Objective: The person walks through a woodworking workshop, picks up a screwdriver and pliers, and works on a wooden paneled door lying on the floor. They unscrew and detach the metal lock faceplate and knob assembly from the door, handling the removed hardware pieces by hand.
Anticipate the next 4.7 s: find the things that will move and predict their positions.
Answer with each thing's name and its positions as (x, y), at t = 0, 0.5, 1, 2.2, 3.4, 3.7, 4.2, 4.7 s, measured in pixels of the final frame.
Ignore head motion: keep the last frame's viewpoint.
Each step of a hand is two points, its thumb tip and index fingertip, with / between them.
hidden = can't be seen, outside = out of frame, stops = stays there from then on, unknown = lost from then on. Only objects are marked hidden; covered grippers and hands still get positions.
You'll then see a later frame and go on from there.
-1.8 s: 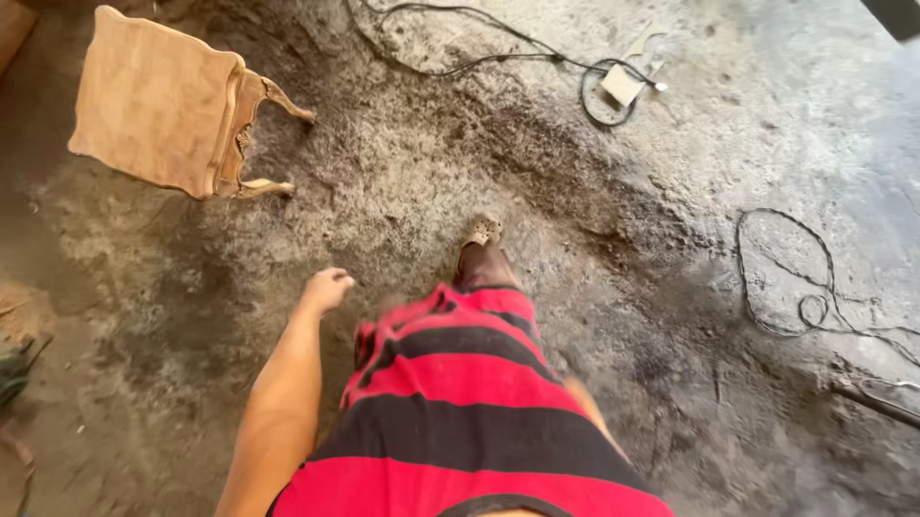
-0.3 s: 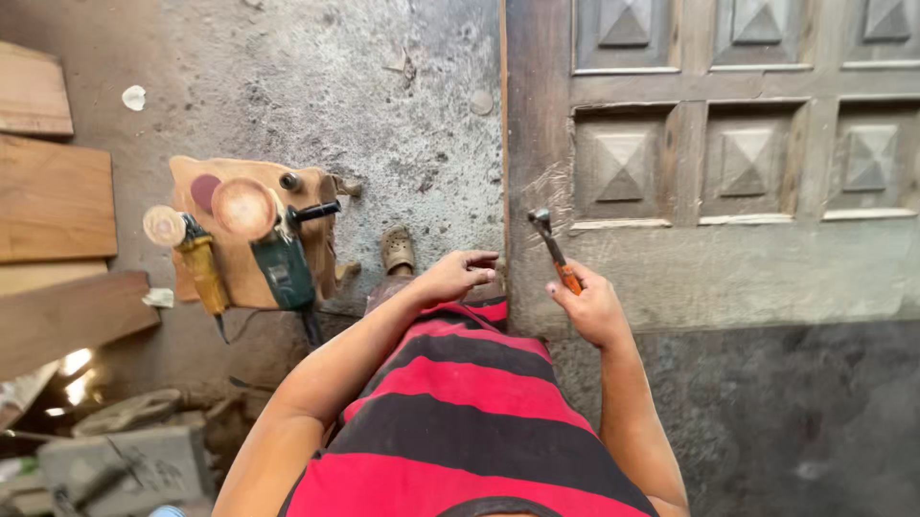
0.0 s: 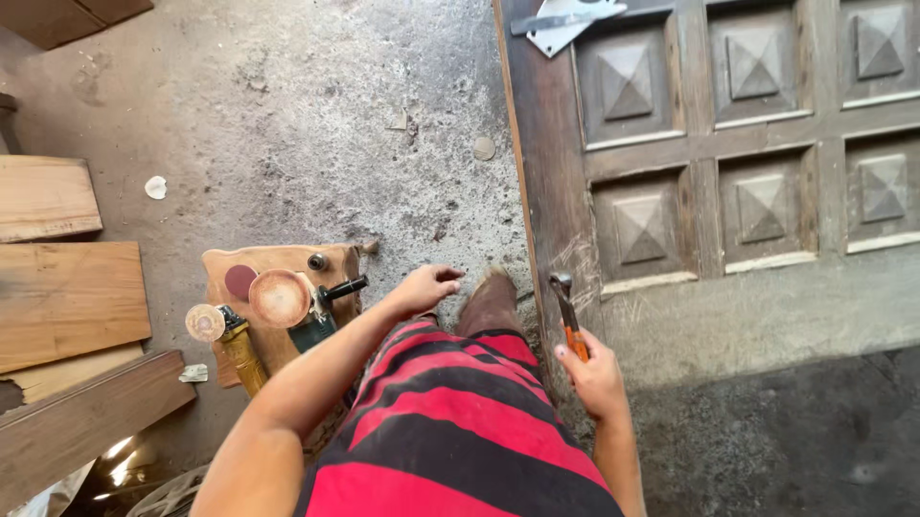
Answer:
orange-handled pliers: (569, 316) (619, 194) (516, 6) outside outside outside outside outside
left hand: (460, 286)/(464, 272) (457, 171)/(458, 160) outside outside outside outside outside outside
right hand: (560, 349)/(561, 331) (600, 227)/(599, 225) (499, 30)/(503, 17) outside outside outside outside outside

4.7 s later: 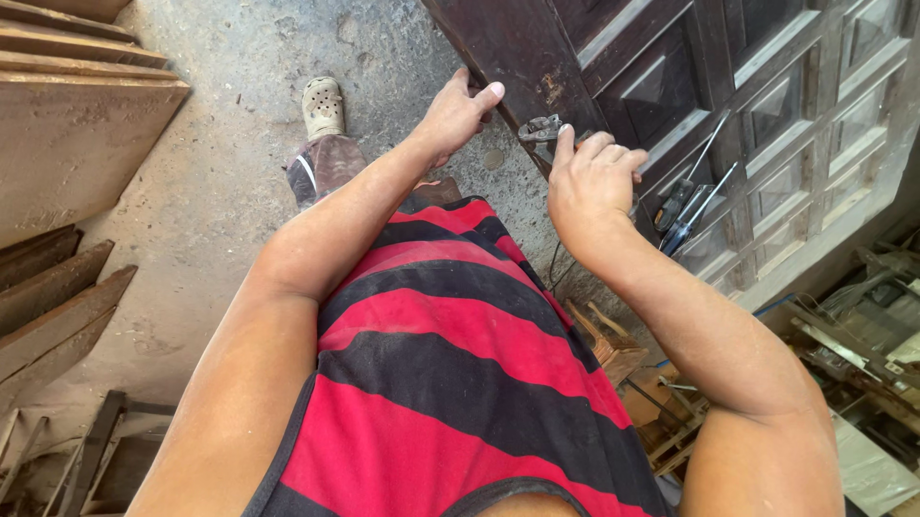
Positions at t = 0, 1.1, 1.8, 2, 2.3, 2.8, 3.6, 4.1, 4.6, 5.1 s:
orange-handled pliers: (543, 132) (613, 187) (508, 266) (542, 267) (621, 268) (626, 252) (614, 237) (619, 247) (656, 263) (653, 235)
gray-handled screwdriver: (684, 187) (684, 187) (684, 187) (684, 187) (684, 187) (684, 187) (684, 187) (684, 187) (684, 187) (655, 174)
blue-handled screwdriver: (690, 220) (690, 220) (690, 220) (690, 220) (690, 220) (690, 220) (690, 220) (690, 220) (690, 220) (696, 243)
left hand: (501, 88)/(490, 84) (512, 123)/(507, 118) (513, 206)/(513, 203) (384, 152)/(382, 144) (304, 96)/(296, 47) (554, 131)/(555, 123) (580, 210)/(603, 172) (586, 198)/(586, 177) (625, 171)/(619, 170) (634, 164)/(636, 165)
right hand: (571, 170)/(574, 123) (607, 224)/(620, 179) (501, 295)/(495, 275) (534, 297)/(529, 285) (601, 286)/(601, 283) (610, 270)/(618, 249) (599, 260)/(624, 235) (602, 267)/(633, 249) (637, 264)/(648, 269) (647, 235)/(663, 239)

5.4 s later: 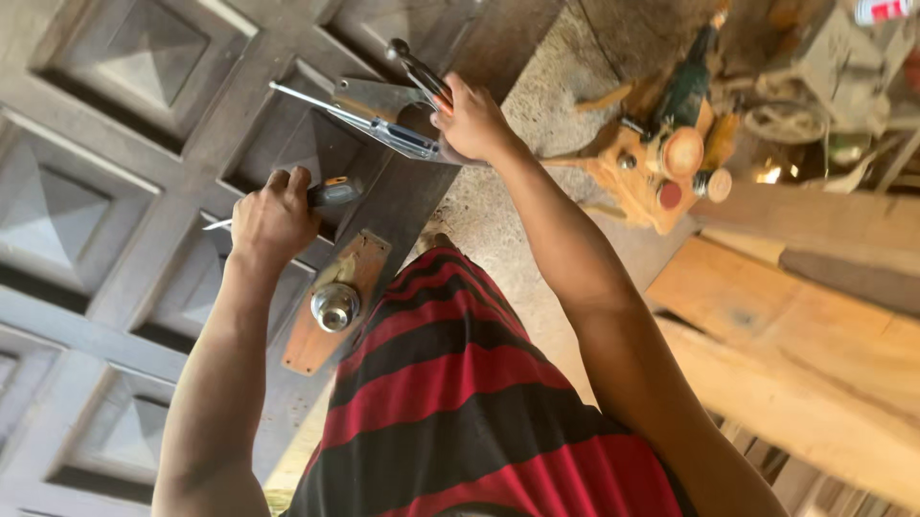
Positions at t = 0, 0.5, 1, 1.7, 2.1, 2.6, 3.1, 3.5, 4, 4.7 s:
orange-handled pliers: (424, 78) (553, 205) (529, 179) (593, 237) (676, 269) (714, 184) (687, 162) (677, 168) hidden hidden
gray-handled screwdriver: (313, 197) (332, 163) (457, 170) (488, 157) (628, 127) (712, 130) (677, 135) (689, 109) hidden hidden
blue-handled screwdriver: (377, 126) (496, 179) (521, 152) (554, 168) (679, 157) (742, 141) (695, 141) (710, 113) hidden hidden
metal lock faceplate: (402, 115) (526, 211) (515, 189) (577, 234) (669, 253) (737, 156) (711, 149) (694, 154) hidden hidden
left hand: (305, 201)/(302, 172) (318, 165)/(348, 139) (438, 172)/(432, 156) (473, 153)/(474, 141) (614, 112)/(622, 108) (719, 118)/(716, 117) (674, 133)/(670, 133) (680, 146)/(681, 149) (603, 19)/outside (508, 47)/outside
right hand: (432, 113)/(443, 90) (540, 231)/(558, 222) (520, 206)/(532, 195) (574, 257)/(582, 255) (654, 275)/(661, 279) (708, 182)/(724, 185) (684, 165)/(694, 163) (667, 181)/(677, 170) (668, 210)/(669, 205) (646, 101)/(645, 87)

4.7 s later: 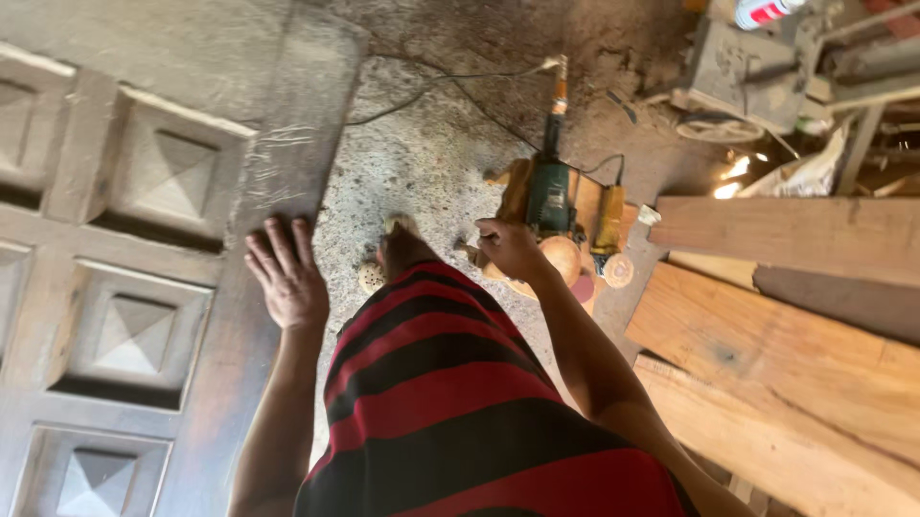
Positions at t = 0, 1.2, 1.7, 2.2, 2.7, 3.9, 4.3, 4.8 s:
wooden paneled door: (144, 258) (144, 258) (144, 258) (144, 258) (144, 258) (98, 424) (101, 356) (260, 273)
left hand: (308, 256)/(298, 218) (312, 257)/(275, 211) (345, 244)/(306, 222) (329, 455)/(309, 454) (424, 507)/(419, 500) outside outside (349, 419)/(376, 405)
right hand: (482, 241)/(481, 224) (294, 29)/(310, 28) (321, 5)/outside (167, 45)/outside (74, 394)/outside (363, 165)/(342, 123) (326, 63)/(305, 12) (184, 3)/outside

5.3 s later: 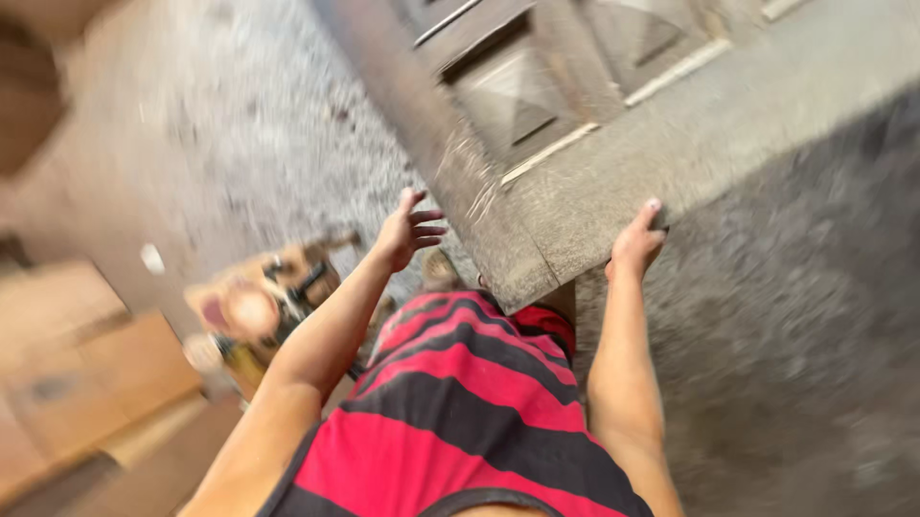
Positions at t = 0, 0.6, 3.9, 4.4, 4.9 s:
wooden paneled door: (589, 101) (626, 3) outside outside outside
left hand: (407, 185)/(429, 187) (499, 273)/(494, 271) outside (674, 76)/(684, 87) (606, 130)/(606, 152)
right hand: (654, 201)/(641, 217) outside/(865, 104) unknown

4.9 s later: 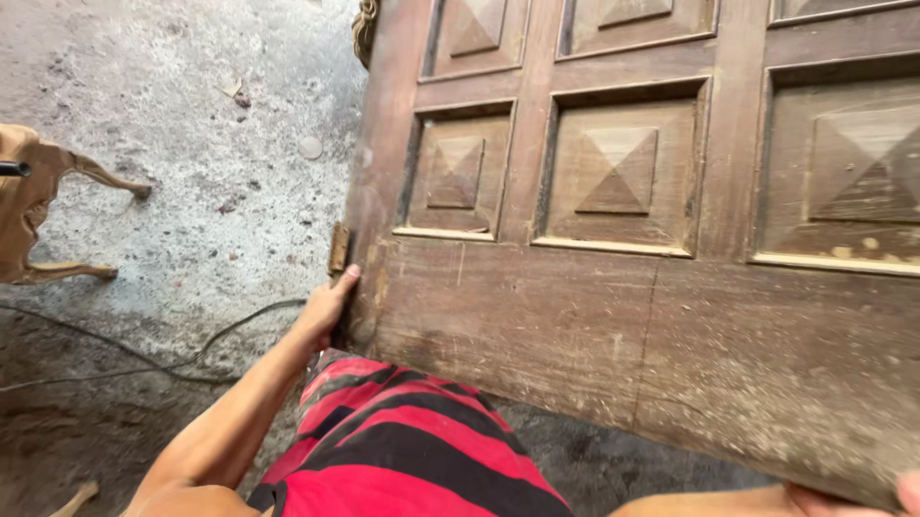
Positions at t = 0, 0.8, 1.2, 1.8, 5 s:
wooden paneled door: (632, 201) (472, 186) (474, 199) (515, 208) (348, 162)
left hand: (358, 269)/(359, 288) (234, 258)/(209, 274) (252, 271)/(232, 283) (262, 284)/(291, 268) unknown

